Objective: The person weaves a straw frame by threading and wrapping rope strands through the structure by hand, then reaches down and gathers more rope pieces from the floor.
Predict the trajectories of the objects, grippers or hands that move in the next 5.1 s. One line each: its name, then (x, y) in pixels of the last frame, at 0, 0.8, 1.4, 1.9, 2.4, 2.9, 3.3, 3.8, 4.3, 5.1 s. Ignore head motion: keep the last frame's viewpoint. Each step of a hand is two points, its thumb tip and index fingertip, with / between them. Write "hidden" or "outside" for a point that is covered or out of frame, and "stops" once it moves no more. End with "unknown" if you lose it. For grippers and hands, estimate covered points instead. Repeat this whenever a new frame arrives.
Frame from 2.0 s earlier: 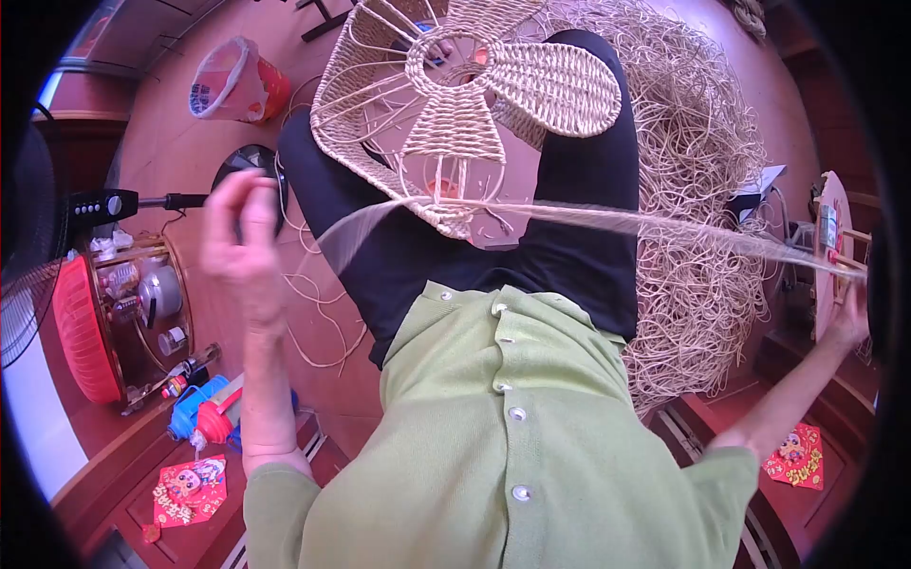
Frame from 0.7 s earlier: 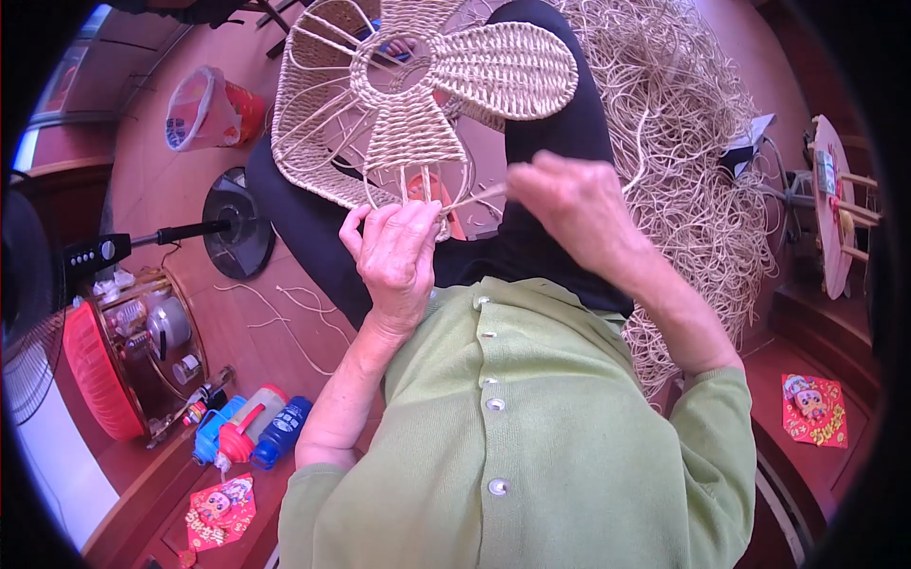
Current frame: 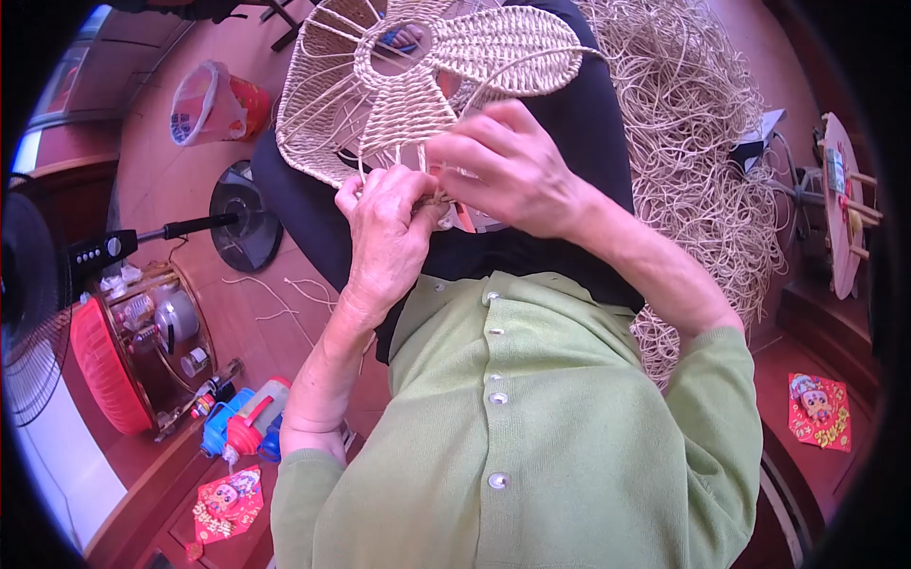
long straw rope strand: (512, 63) (561, 231) (531, 224) (527, 110) (531, 172) (537, 211) (648, 243) (507, 227) (462, 139) (538, 103)
left hand: (439, 206)/(434, 195) (446, 203)/(437, 198) (446, 213)/(443, 208) (445, 198)/(436, 199) (446, 211)/(445, 201) (450, 208)/(443, 204) (448, 211)/(444, 202) (466, 218)/(463, 201) (459, 207)/(452, 192) (421, 185)/(421, 139)
right hand: (457, 190)/(456, 179) (702, 204)/(693, 170) (459, 276)/(470, 264) (444, 104)/(442, 92) (463, 196)/(440, 193) (643, 196)/(616, 200) (855, 253)/(855, 238) (530, 246)/(553, 241) (445, 140)/(452, 123) (429, 181)/(421, 183)

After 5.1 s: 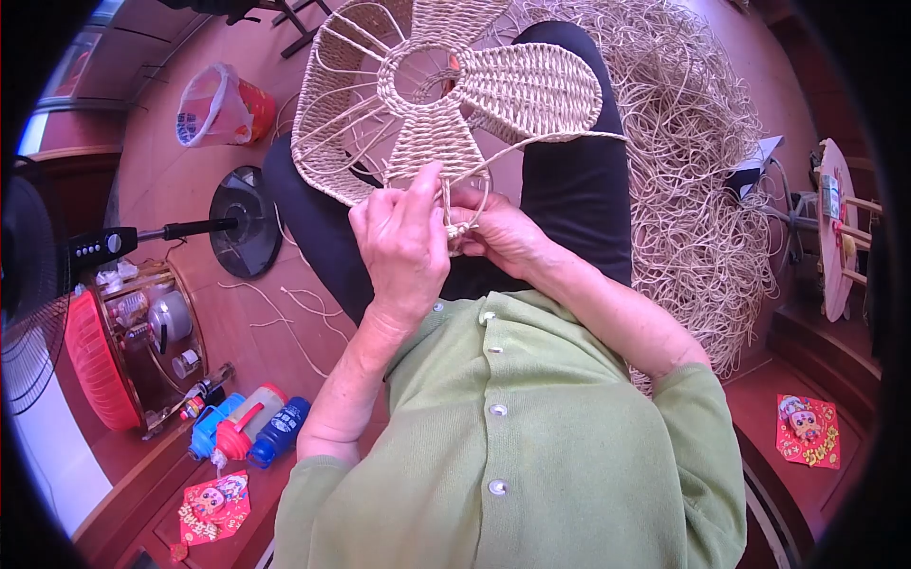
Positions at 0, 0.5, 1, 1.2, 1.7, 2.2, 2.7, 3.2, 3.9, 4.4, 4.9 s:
long straw rope strand: (548, 137) (522, 167) (523, 166) (531, 165) (509, 165) (512, 168) (529, 177) (542, 187) (535, 181) (528, 175) (513, 173)
left hand: (432, 210)/(436, 166) (398, 215)/(388, 164) (360, 201)/(336, 173) (384, 239)/(378, 223) (420, 267)/(405, 226) (418, 275)/(404, 230) (430, 283)/(410, 234) (406, 250)/(408, 225) (395, 233)/(398, 220) stops
right hand: (439, 206)/(431, 207) (429, 201)/(419, 204) (429, 201)/(419, 197) (413, 205)/(415, 198) (420, 227)/(413, 222) (426, 231)/(415, 221) (431, 235)/(421, 231) (420, 218)/(417, 213) (409, 215)/(408, 213) (406, 222)/(404, 220) (408, 229)/(403, 221)

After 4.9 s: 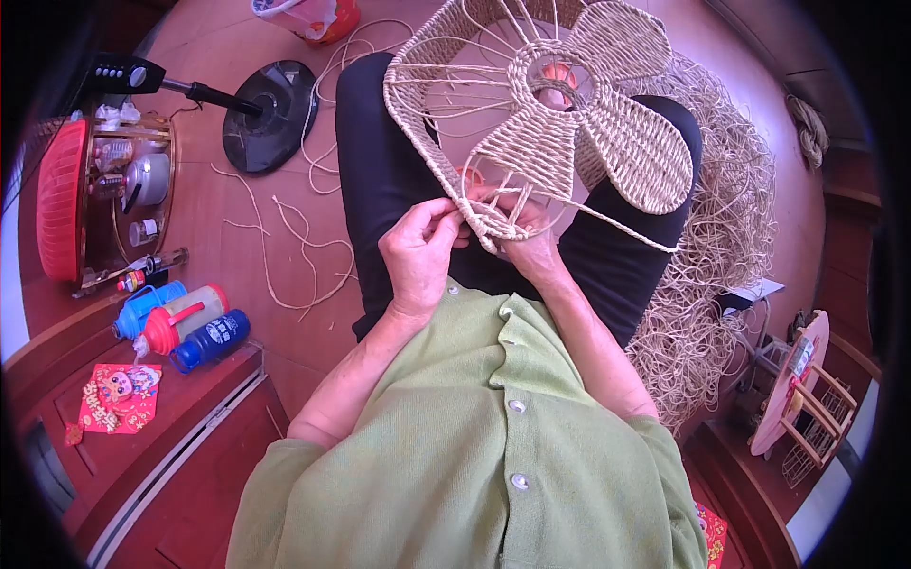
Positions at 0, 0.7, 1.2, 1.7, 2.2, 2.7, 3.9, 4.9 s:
long straw rope strand: (591, 213) (591, 211) (594, 216) (598, 218) (578, 225) (299, 243) (346, 211) (451, 196)
left hand: (455, 210)/(460, 202) (459, 208)/(462, 203) (457, 208)/(461, 200) (453, 210)/(445, 212) (397, 197)/(402, 197) (124, 336)/(113, 338) (250, 241)/(258, 224) (440, 186)/(443, 214)
right hand: (472, 210)/(466, 199) (474, 210)/(470, 193) (474, 207)/(471, 193) (472, 213)/(466, 200) (479, 215)/(470, 203) (510, 202)/(492, 197) (510, 230)/(496, 221) (467, 237)/(480, 208)

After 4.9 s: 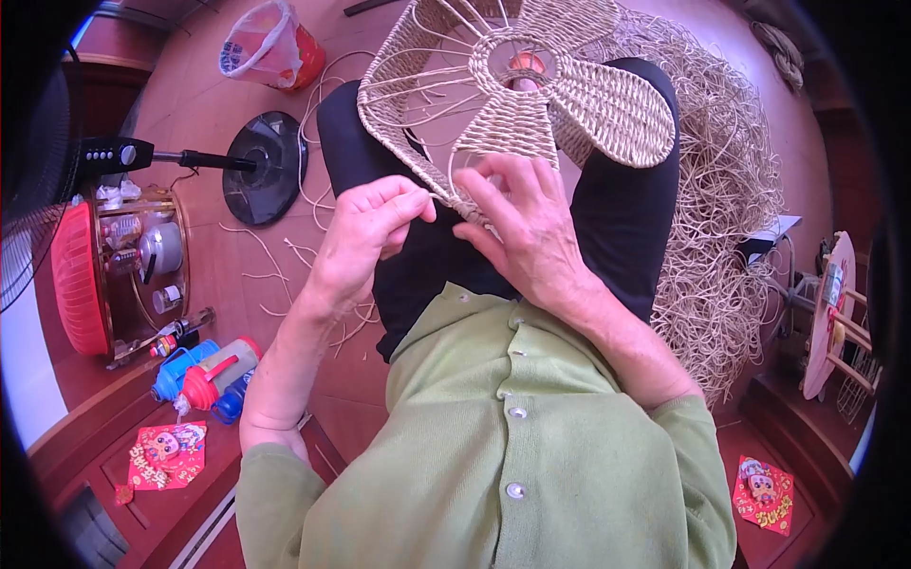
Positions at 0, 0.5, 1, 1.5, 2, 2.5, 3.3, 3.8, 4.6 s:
woven straw frame with petal pattern: (515, 97) (515, 98) (517, 94) (542, 103) (537, 107) (531, 105) (519, 110) stops
long straw rope strand: (433, 196) (465, 175) (461, 150) (423, 277) (468, 216) (660, 224) (584, 229) (586, 217) (616, 203)
left hand: (420, 189)/(429, 215) (446, 215)/(443, 183) (472, 203)/(469, 195) (505, 247)/(513, 216) (498, 261)/(509, 213) (479, 230)/(491, 187) (500, 260)/(484, 212) (503, 240)/(495, 205) (523, 234)/(520, 224)
right hand: (460, 233)/(463, 201) (481, 160)/(497, 171) (491, 112)/(502, 115) (558, 215)/(566, 200) (509, 195)/(515, 214) (840, 290)/(839, 267) (599, 235)/(609, 231) (628, 180)/(633, 212) (653, 295)/(662, 277)

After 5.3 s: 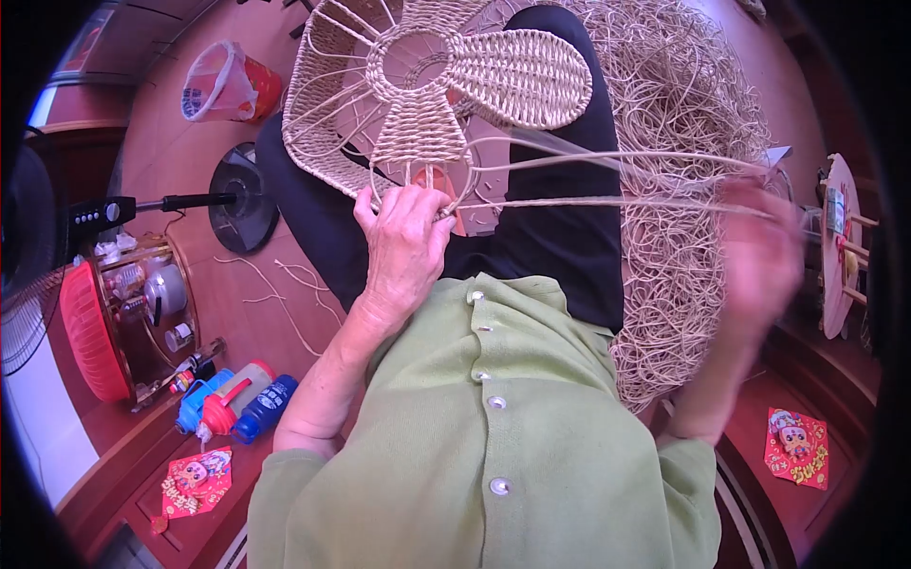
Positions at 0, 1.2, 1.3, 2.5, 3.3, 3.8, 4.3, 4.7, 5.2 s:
long straw rope strand: (626, 202) (523, 120) (537, 142) (653, 189) (571, 208) (482, 167) (514, 165) (516, 177) (326, 197)
left hand: (446, 221)/(443, 203) (447, 215)/(445, 205) (449, 213)/(445, 206) (435, 179)/(433, 173) (429, 189)/(388, 128) (333, 177)/(323, 160) (391, 176)/(391, 176) (356, 178)/(359, 152) (221, 225)/(216, 218)
right hand: (782, 238)/(767, 207) (487, 179)/(485, 173) (481, 218)/(468, 224) (845, 277)/(847, 263) (743, 199)/(734, 215) (530, 244)/(528, 253) (410, 179)/(403, 164) (404, 178)/(396, 165) (412, 167)/(401, 170)

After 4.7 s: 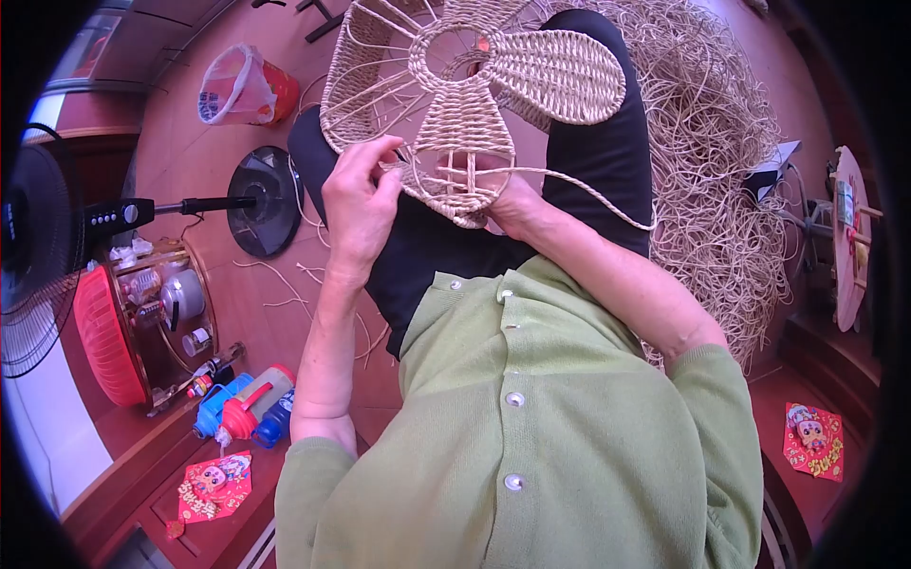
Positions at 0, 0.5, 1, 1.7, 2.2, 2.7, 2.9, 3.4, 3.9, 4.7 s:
long straw rope strand: (555, 174) (362, 194) (296, 260) (320, 255) (401, 206) (458, 145) (462, 116) (376, 138) (382, 173) (380, 184)
left hand: (400, 173)/(402, 147) (252, 221)/(247, 215) (145, 342)/(145, 360) (189, 288)/(178, 283) (390, 212)/(397, 228) (384, 172)/(384, 162) (427, 184)/(423, 179) (444, 191)/(441, 196) (467, 182)/(458, 168) (470, 176)/(463, 171)
right hand: (445, 174)/(435, 162) (453, 164)/(440, 167) (542, 213)/(543, 181) (503, 215)/(492, 172) (462, 233)/(441, 184) (499, 106)/(494, 109) (536, 89)/(522, 81) (480, 180)/(463, 182) (474, 186)/(459, 183) (491, 165)/(472, 173)

